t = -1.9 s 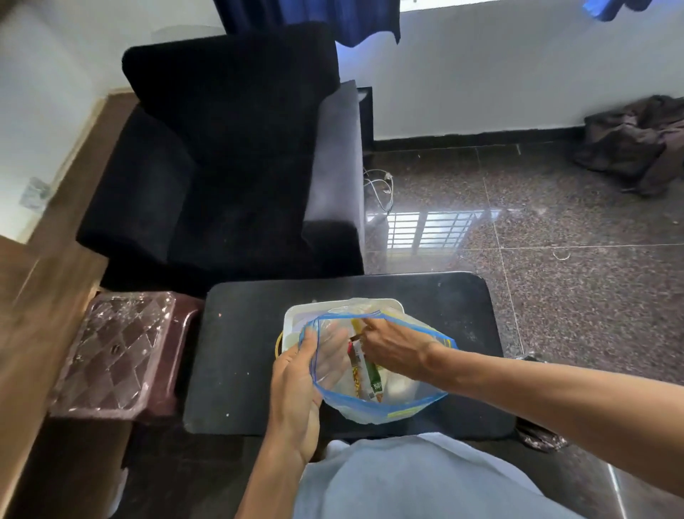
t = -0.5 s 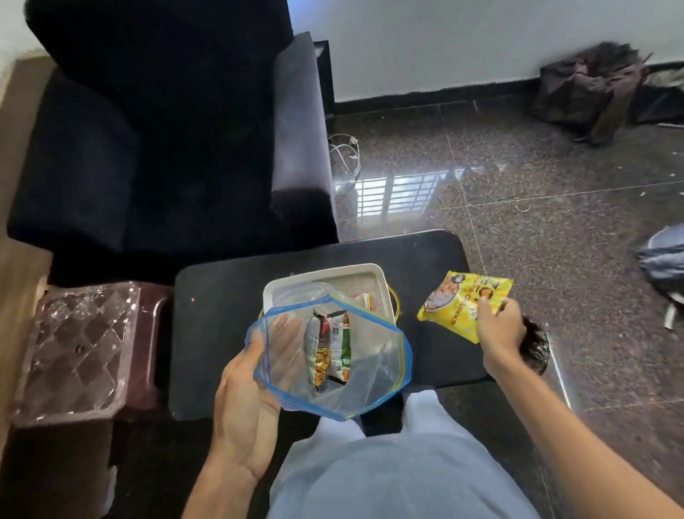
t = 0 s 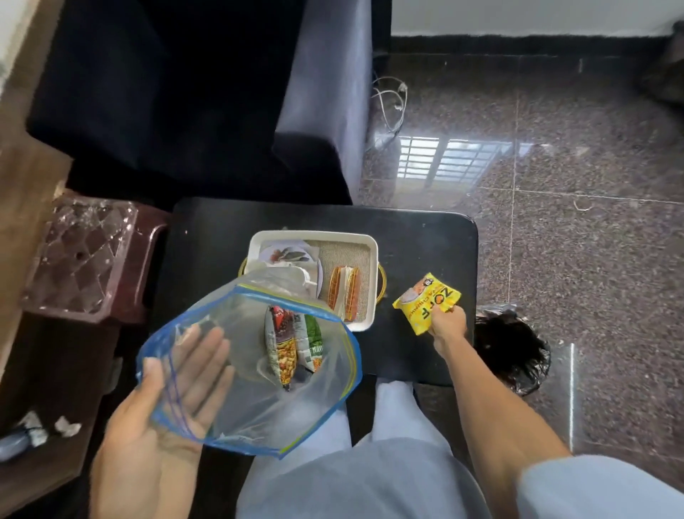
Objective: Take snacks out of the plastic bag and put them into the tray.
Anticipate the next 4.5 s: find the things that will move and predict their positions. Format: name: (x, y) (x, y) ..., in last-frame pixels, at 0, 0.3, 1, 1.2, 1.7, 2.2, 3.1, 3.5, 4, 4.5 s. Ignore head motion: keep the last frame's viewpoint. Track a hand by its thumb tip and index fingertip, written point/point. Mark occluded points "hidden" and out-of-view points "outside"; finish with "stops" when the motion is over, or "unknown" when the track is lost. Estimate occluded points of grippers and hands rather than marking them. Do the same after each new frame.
clear zip bag with blue seal: (262, 357) (280, 365) (362, 362) (367, 363) (359, 353) (344, 319) (348, 313) (338, 310) (358, 319) (380, 338)
yellow Zoff soya chunks packet: (426, 302) (428, 308) (435, 319) stops
maroon mixture snack packet: (271, 346) (299, 353) (338, 345) (342, 374) (348, 359) (418, 270) (418, 277) (433, 278) stops
green snack packet: (300, 342) (324, 348) (360, 318) (372, 316) (370, 373) (328, 307) (351, 298) (345, 300) (350, 311) (369, 332)
right hand: (436, 311)/(436, 309) (439, 336)/(434, 329) (352, 360)/(329, 353) (354, 344)/(329, 328) (341, 336)/(349, 330) (436, 242)/(435, 241) (429, 273)/(424, 272) (452, 281)/(449, 274) (382, 328)/(356, 321) (367, 296)/(353, 291)

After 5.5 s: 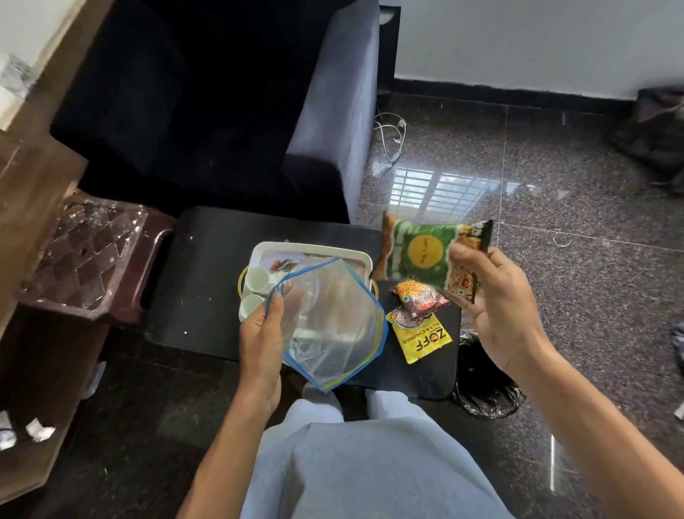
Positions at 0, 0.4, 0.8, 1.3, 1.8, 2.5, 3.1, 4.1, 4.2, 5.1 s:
clear zip bag with blue seal: (329, 321) (332, 330) (327, 336) (336, 322) (359, 329) (283, 303) (282, 316) (525, 374) (528, 376) (483, 360)
green snack packet: (431, 255) (420, 257) (405, 278) (402, 273) stops
left hand: (279, 293)/(297, 286) (277, 298)/(295, 290) (275, 305)/(294, 296) (289, 290)/(304, 281) (351, 299)/(367, 297) (236, 300)/(290, 297) (270, 315)/(271, 297) (466, 380)/(472, 358) (469, 378)/(477, 358) (447, 363)/(454, 346)
right hand: (453, 248)/(451, 245) (425, 254)/(425, 260) (407, 270)/(415, 281) (421, 286)/(415, 291) (352, 345)/(381, 266) (300, 303)/(301, 286) (284, 334)/(309, 311) (534, 375)/(540, 380) (533, 378)/(538, 383) (497, 373)/(498, 369)

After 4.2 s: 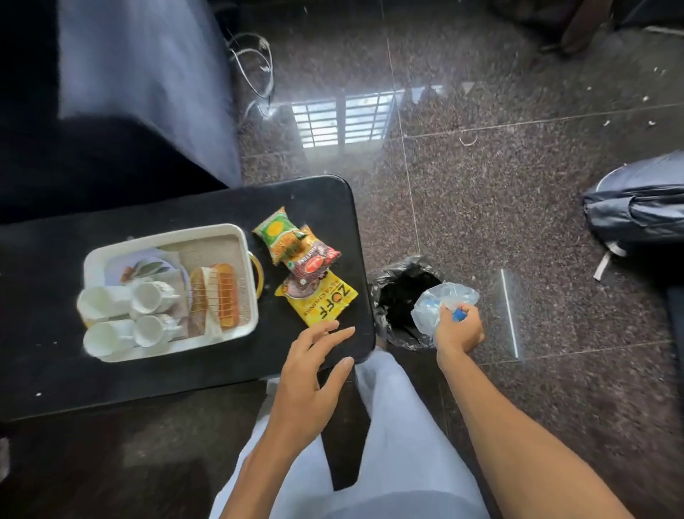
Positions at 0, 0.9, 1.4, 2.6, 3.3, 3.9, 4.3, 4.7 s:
clear zip bag with blue seal: (441, 307) (399, 301) hidden hidden hidden hidden hidden hidden
maroon mixture snack packet: (313, 257) (313, 257) (311, 257) (190, 275) (78, 247) (125, 251) (104, 250) (102, 249)
left hand: (348, 357)/(353, 328) (335, 335)/(339, 312) (250, 338)/(242, 295) (148, 302)/(131, 251) (31, 257)/(25, 251) (83, 254)/(83, 256) (52, 249)/(53, 239) (165, 233)/(171, 221)
right hand: (446, 308)/(454, 310) (415, 311)/(417, 305) (300, 268)/(319, 274) (190, 285)/(185, 275) (49, 253)/(69, 234) (103, 249)/(121, 239) (105, 244)/(126, 227) (219, 248)/(234, 236)

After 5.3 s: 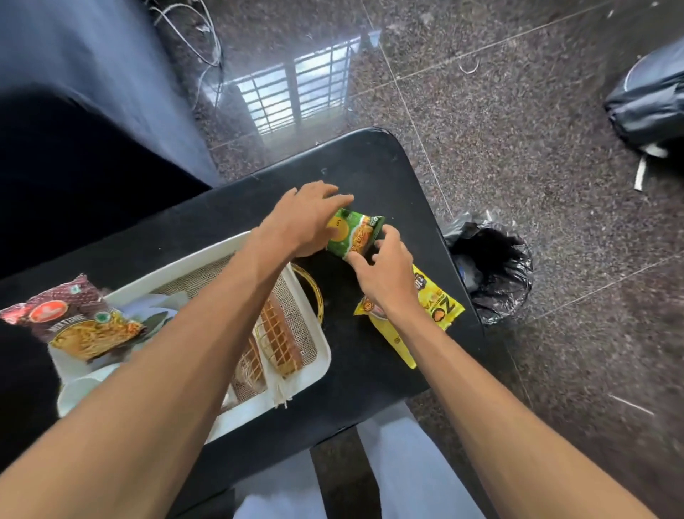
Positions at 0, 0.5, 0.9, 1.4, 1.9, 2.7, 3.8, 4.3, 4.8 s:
yellow Zoff soya chunks packet: (419, 310) (419, 310) (419, 310) (419, 310) (419, 310) (410, 302) (341, 267) (259, 221) (224, 238)
green snack packet: (351, 232) (335, 210) (222, 224) (148, 271) (151, 278) (143, 279) stops
left hand: (335, 228)/(350, 192) (329, 218)/(325, 191) (200, 241)/(185, 226) (123, 301)/(130, 286) (129, 299)/(133, 282) (375, 294)/(381, 264) (324, 279)/(304, 266) (176, 237)/(184, 220) (175, 269)/(183, 248)
right hand: (349, 251)/(382, 226) (351, 214)/(365, 187) (213, 221)/(228, 200) (137, 269)/(156, 248) (136, 272)/(164, 246) (402, 310)/(424, 291) (372, 284)/(367, 285) (268, 224)/(292, 210) (229, 230)/(246, 207)

